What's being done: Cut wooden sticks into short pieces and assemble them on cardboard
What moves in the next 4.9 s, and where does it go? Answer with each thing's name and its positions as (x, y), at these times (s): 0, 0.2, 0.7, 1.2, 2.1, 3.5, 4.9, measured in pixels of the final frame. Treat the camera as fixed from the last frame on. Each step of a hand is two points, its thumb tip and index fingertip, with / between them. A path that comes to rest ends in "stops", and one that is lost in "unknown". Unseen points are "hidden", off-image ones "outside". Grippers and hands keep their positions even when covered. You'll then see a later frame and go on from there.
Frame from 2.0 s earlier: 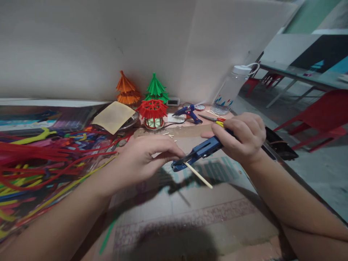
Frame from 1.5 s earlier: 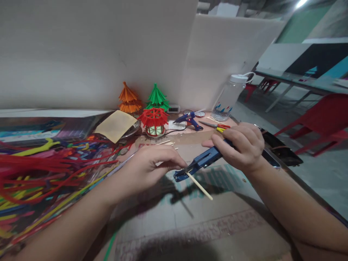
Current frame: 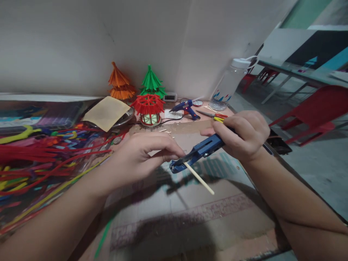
blue hand cutter: (200, 151) (199, 151) (182, 136) (174, 139) (178, 135) (177, 135) (172, 146)
thin wooden stick: (198, 178) (200, 177) (187, 127) (177, 125) (173, 116) (168, 118) (161, 133)
left hand: (175, 153)/(181, 160) (177, 155)/(182, 161) (189, 156)/(185, 124) (187, 154)/(184, 135) (149, 114)/(155, 136) (157, 129)/(155, 125) (160, 147)/(168, 129)
right hand: (204, 130)/(210, 125) (204, 133)/(208, 127) (182, 148)/(181, 133) (175, 159)/(167, 138) (175, 148)/(180, 150) (176, 149)/(179, 152) (174, 156)/(180, 157)

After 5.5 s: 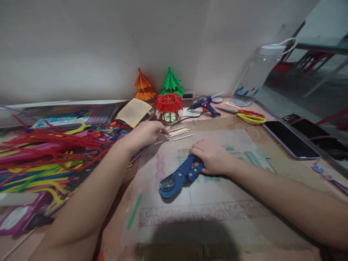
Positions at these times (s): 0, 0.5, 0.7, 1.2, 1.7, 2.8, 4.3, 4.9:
blue hand cutter: (181, 178) (172, 181) (172, 181) (174, 180) (179, 181) (206, 132) (210, 139) (219, 145)
thin wooden stick: hidden hidden hidden hidden hidden (175, 96) (209, 150) (216, 168)
left hand: (161, 137)/(168, 136) (176, 135)/(178, 137) (213, 124)/(217, 122) (175, 120)/(174, 122) (180, 143)/(180, 144) (175, 108)/(179, 120) (188, 137)/(190, 147) (190, 147)/(195, 155)
right hand: (193, 162)/(192, 159) (188, 166)/(187, 159) (186, 167)/(185, 160) (188, 165)/(187, 159) (191, 163)/(186, 157) (198, 141)/(198, 136) (221, 134)/(218, 120) (236, 124)/(235, 113)

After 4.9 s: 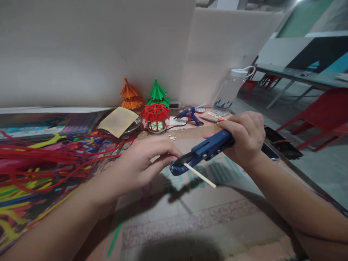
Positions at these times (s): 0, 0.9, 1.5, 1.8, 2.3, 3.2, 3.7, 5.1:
blue hand cutter: (202, 152) (204, 155) (204, 158) (202, 157) (201, 157) (181, 155) (181, 154) (207, 172)
thin wooden stick: (199, 175) (201, 183) (200, 184) (199, 182) (199, 181) (171, 139) (171, 139) (212, 200)
left hand: (175, 155)/(180, 163) (175, 162)/(180, 170) (177, 162)/(181, 172) (175, 160)/(177, 170) (175, 162)/(177, 172) (167, 163)/(180, 131) (170, 164)/(180, 133) (183, 180)/(204, 167)
right hand: (215, 133)/(214, 124) (212, 134)/(218, 125) (208, 137)/(214, 130) (208, 139)/(212, 132) (212, 136)/(210, 131) (184, 176)/(186, 171) (185, 174)/(188, 171) (206, 144)/(213, 138)

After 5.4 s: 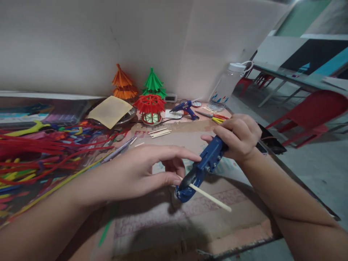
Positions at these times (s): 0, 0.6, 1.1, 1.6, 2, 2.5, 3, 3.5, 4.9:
blue hand cutter: (202, 167) (177, 144) (178, 140) (177, 140) (176, 142) (178, 148) (164, 179) (162, 177) (186, 133)
thin wooden stick: (209, 196) (168, 128) (167, 124) (167, 124) (166, 127) (145, 127) (144, 136) hidden hidden
left hand: (181, 176)/(202, 162) (164, 150)/(178, 115) (164, 144)/(173, 119) (163, 147)/(173, 120) (164, 148)/(173, 120) (150, 137)/(157, 121) (142, 138)/(149, 134) (261, 137)/(288, 107) (166, 125)/(165, 125)
right hand: (202, 138)/(208, 132) (182, 155)/(188, 156) (180, 153)/(187, 155) (180, 153)/(189, 153) (178, 155)/(184, 155) (182, 153)/(182, 151) (178, 166)/(176, 163) (177, 168)/(173, 162) (199, 136)/(194, 120)

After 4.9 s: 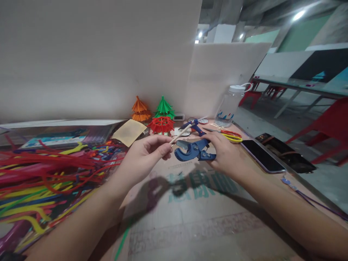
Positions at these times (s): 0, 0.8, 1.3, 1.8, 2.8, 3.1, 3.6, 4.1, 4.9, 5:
blue hand cutter: (194, 150) (203, 160) (207, 167) (209, 173) (211, 178) (211, 179) (211, 182) (204, 172) (209, 178) (209, 179)
thin wooden stick: (180, 134) (198, 172) (207, 187) (212, 196) (209, 207) (209, 209) (210, 214) (203, 192) (208, 209) (208, 210)
left hand: (175, 145)/(174, 144) (180, 161)/(179, 173) (182, 172)/(186, 181) (184, 179)/(187, 185) (184, 181)/(187, 192) (182, 182)/(189, 193) (183, 182)/(189, 195) (181, 173)/(183, 183) (181, 181)/(186, 191) (182, 181)/(187, 192)
right hand: (206, 153)/(200, 139) (213, 152)/(212, 137) (217, 150)/(218, 139) (214, 148)/(221, 142) (213, 150)/(223, 148) (212, 151)/(222, 149) (211, 152)/(222, 152) (212, 151)/(212, 149) (210, 154)/(217, 151) (209, 156)/(218, 152)

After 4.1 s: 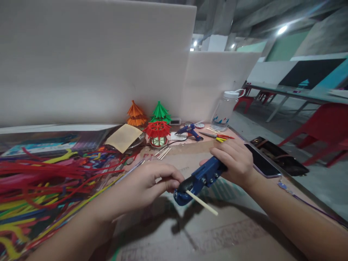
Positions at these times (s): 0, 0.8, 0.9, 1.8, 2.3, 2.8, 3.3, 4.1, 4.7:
blue hand cutter: (201, 178) (206, 186) (207, 186) (208, 191) (210, 190) (207, 188) (207, 189) (208, 188) (207, 186)
thin wooden stick: (201, 202) (206, 221) (206, 222) (206, 229) (212, 232) (208, 226) (205, 225) (204, 225) (203, 223)
left hand: (178, 182)/(180, 193) (178, 190)/(183, 202) (178, 190)/(184, 202) (178, 193)/(185, 209) (187, 199)/(187, 208) (185, 194)/(186, 208) (180, 195)/(187, 209) (177, 192)/(186, 208) (176, 192)/(186, 208)
right hand: (209, 156)/(209, 155) (207, 160)/(214, 157) (206, 162)/(215, 157) (207, 161)/(217, 158) (206, 161)/(216, 157) (208, 158)/(215, 155) (206, 161)/(214, 157) (206, 159)/(217, 157) (206, 160)/(216, 154)

